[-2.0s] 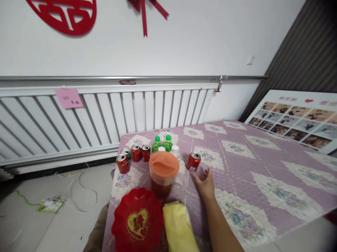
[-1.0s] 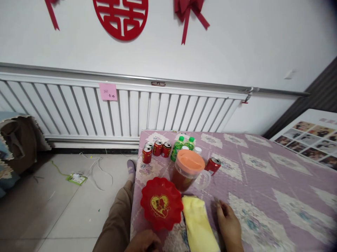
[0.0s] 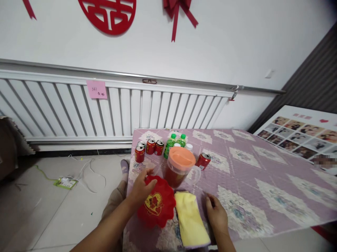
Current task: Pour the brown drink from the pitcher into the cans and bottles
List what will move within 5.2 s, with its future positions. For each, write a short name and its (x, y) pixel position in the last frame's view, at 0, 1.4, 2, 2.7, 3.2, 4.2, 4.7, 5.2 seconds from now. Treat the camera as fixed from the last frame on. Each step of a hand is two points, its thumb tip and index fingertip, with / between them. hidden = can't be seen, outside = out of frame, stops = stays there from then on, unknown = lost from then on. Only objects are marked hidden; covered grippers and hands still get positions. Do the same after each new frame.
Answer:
left hand: (154, 180)/(153, 170) (137, 172)/(140, 171) (139, 174)/(141, 173) (141, 174)/(141, 173) (139, 173)/(140, 172) stops
right hand: (207, 197)/(205, 195) (205, 196)/(205, 195) (203, 195)/(202, 194) (206, 175)/(203, 172) (177, 155)/(175, 150) (176, 151)/(181, 151) (178, 150)/(183, 151) (181, 151)/(184, 149)

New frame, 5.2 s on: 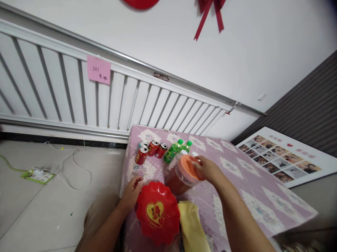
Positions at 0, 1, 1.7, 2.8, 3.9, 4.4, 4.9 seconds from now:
left hand: (142, 182)/(143, 179) (144, 181)/(144, 178) (144, 181)/(144, 179) (143, 182)/(143, 179) (145, 182)/(143, 179) (143, 163)/(135, 156) (147, 158)/(142, 149)
right hand: (193, 161)/(194, 159) (196, 173)/(187, 165) (192, 168)/(187, 166) (195, 168)/(187, 164) (208, 181)/(202, 187) stops

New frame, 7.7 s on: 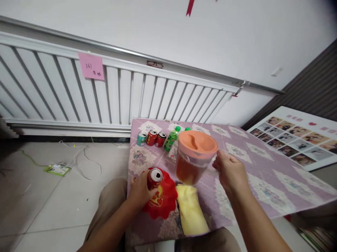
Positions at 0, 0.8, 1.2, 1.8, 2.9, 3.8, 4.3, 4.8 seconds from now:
clear pitcher with orange lid: (194, 158) (200, 193) (199, 192) (195, 193) (191, 193) stops
orange pitcher lid: (198, 143) (198, 176) (196, 175) (190, 176) (185, 177) (183, 176) stops
right hand: (216, 148)/(221, 161) (220, 181)/(234, 199) (217, 181)/(231, 196) (210, 180)/(225, 194) (203, 178)/(217, 190) (200, 176)/(212, 188) (199, 176)/(210, 187) (198, 175)/(208, 186)

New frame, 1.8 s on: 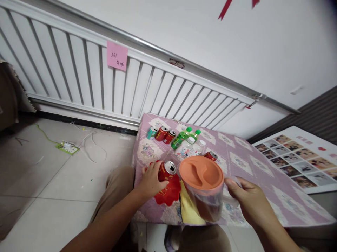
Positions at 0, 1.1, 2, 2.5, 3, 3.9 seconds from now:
orange pitcher lid: (201, 173) (196, 173) (194, 172) stops
right hand: (222, 178)/(234, 192) (215, 176)/(226, 188) (213, 174)/(222, 186) (212, 173)/(219, 185) stops

